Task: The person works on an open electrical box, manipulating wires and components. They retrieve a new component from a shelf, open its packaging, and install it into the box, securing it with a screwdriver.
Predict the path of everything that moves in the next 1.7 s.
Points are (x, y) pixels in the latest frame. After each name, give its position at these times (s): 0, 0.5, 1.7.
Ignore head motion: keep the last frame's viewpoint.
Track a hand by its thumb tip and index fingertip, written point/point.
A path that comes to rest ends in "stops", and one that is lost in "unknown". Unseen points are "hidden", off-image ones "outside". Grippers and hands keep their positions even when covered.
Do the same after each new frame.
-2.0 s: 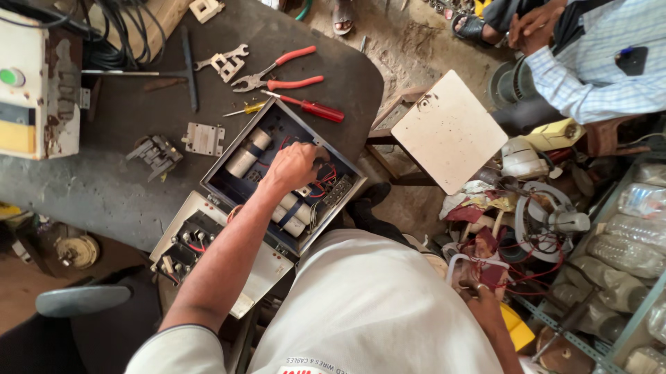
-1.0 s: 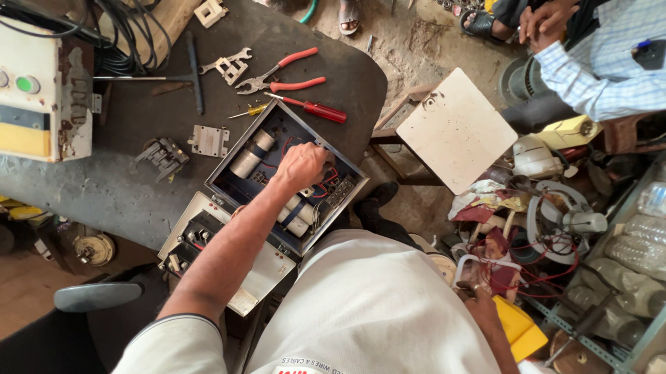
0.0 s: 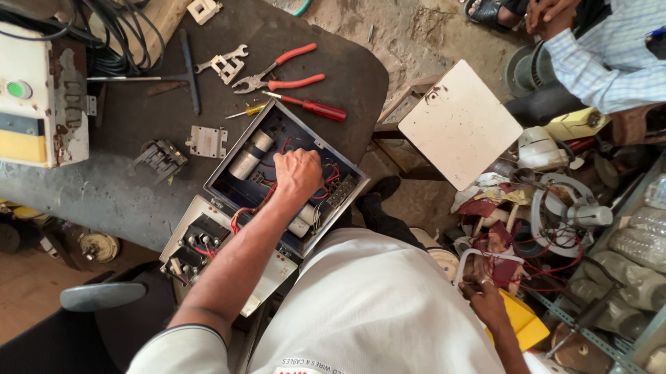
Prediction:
clear plastic container with white rim: (489, 270) (501, 276) hidden
left hand: (316, 178)/(310, 166) (306, 177)/(288, 165) unknown
right hand: (462, 282)/(465, 276) (467, 286)/(467, 279) outside

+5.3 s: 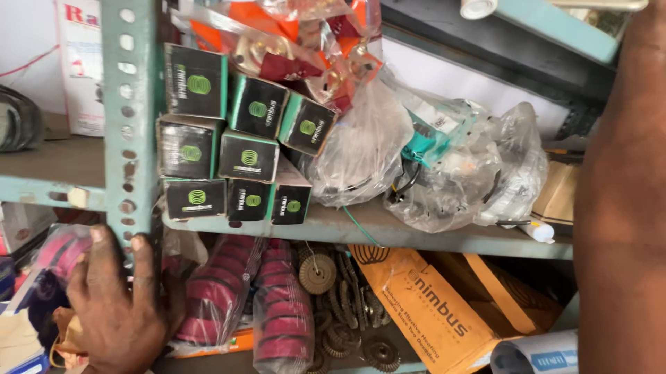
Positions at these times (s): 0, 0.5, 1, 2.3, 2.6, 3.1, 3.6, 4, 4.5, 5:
left hand: (172, 269)/(138, 235) (173, 269)/(146, 235) (209, 312)/(165, 235) unknown

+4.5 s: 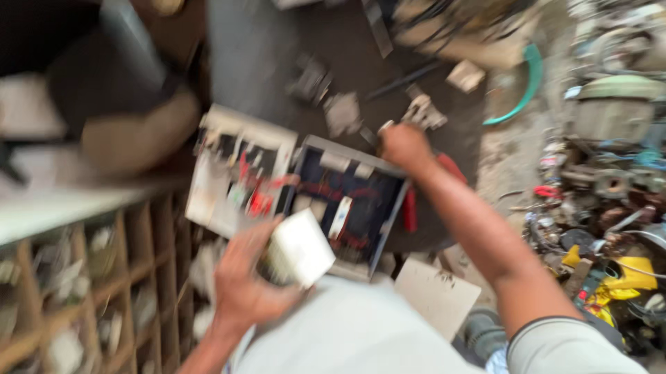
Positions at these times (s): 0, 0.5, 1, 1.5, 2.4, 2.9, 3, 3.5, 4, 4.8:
small white and green cardboard box: (298, 249) (277, 293) (243, 336) (248, 349) (246, 345) (246, 346) (247, 344) (249, 354) (263, 343) (342, 328)
small yellow screwdriver: (352, 207) (308, 295) (270, 352) outside outside outside outside hidden hidden (368, 338)
left hand: (308, 283)/(277, 224) (284, 322)/(270, 255) (245, 360)/(257, 306) (238, 370)/(269, 324) (233, 370)/(267, 317) (234, 371)/(267, 316) (235, 371)/(267, 316) outside/(275, 326) (253, 373)/(286, 312) (337, 355)/(364, 294)
right hand: (385, 144)/(388, 139) (326, 322)/(306, 295) outside/(259, 353) outside outside outside outside outside outside outside/(374, 352)

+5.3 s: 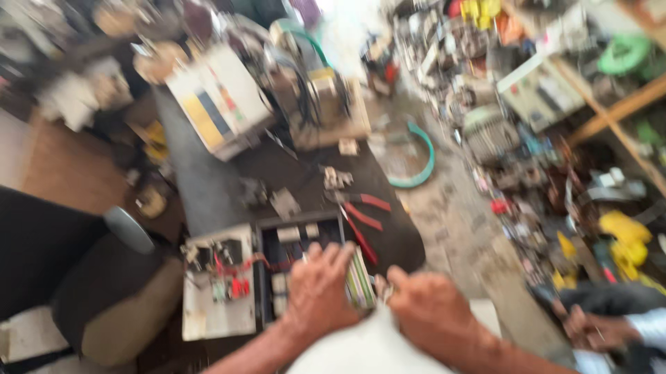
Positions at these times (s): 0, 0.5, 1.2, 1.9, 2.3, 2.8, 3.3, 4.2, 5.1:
small white and green cardboard box: (356, 280) (343, 266) (344, 256) (365, 329) outside outside outside outside (473, 228)
electrical component in clear plastic bag: hidden hidden (348, 248) (372, 328) outside hidden hidden outside outside
small yellow screwdriver: (389, 254) (406, 220) (321, 194) stops
left hand: (368, 303)/(351, 247) (360, 294)/(320, 240) (355, 281)/(330, 237) (354, 364)/(361, 280) outside/(429, 369) outside outside outside/(488, 352) outside
right hand: (402, 304)/(392, 293) (411, 224)/(412, 214) (387, 230)/(385, 211) outside outside outside outside outside outside

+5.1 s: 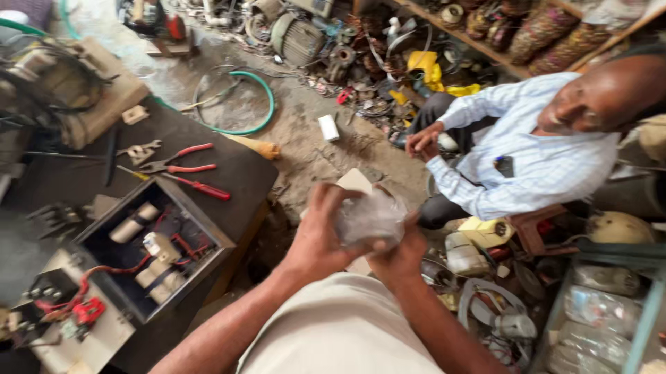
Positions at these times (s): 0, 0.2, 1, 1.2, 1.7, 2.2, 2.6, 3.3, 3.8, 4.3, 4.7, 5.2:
electrical component in clear plastic bag: (369, 220) (365, 231) (274, 238) (262, 245) (287, 248) (210, 258) (103, 288) (221, 148) (237, 153) (233, 157) (242, 160) (232, 161)
small yellow screwdriver: (136, 173) (136, 173) (136, 173) (136, 173) (136, 173) (136, 173) (128, 170) (265, 124) (259, 148) (242, 156) (276, 194) hidden
left hand: (368, 237)/(350, 198) (360, 239)/(349, 212) (226, 233)/(268, 214) (217, 238)/(249, 220) (235, 238)/(259, 226) (170, 283)/(187, 260) (88, 302)/(78, 303) (210, 143)/(213, 148) (223, 135)/(217, 143) (230, 130)/(224, 139) stops
right hand: (414, 211)/(378, 187) (405, 207)/(362, 197) (319, 239)/(320, 229) (322, 255)/(323, 253) (307, 247)/(312, 245) (237, 209)/(241, 219) (126, 181)/(133, 172) (260, 123)/(256, 118) (255, 150)/(254, 143) (241, 154)/(237, 151) (290, 201)/(282, 196) (235, 154)/(235, 150)

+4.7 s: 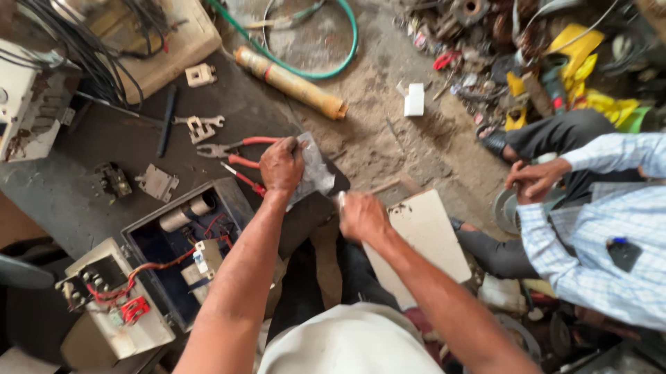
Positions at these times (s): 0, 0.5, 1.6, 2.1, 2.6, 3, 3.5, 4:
electrical component in clear plastic bag: (311, 171) (300, 171) (296, 180) (311, 169) (302, 164) (301, 161) (306, 167) (297, 169)
small yellow screwdriver: (335, 201) hidden (226, 129) (105, 153) stops
left hand: (304, 136)/(296, 140) (303, 131)/(295, 138) (295, 138)/(279, 115) (313, 191)/(310, 161) (305, 195)/(301, 166) (309, 198)/(304, 173) (307, 202)/(305, 182) (289, 203)/(298, 177)
right hand: (350, 224)/(342, 213) (306, 163)/(306, 157) (222, 128)/(215, 96) (315, 149)/(325, 148) (314, 138)/(321, 141) (307, 128)/(317, 131) (316, 125)/(326, 122) (301, 126)/(316, 142)

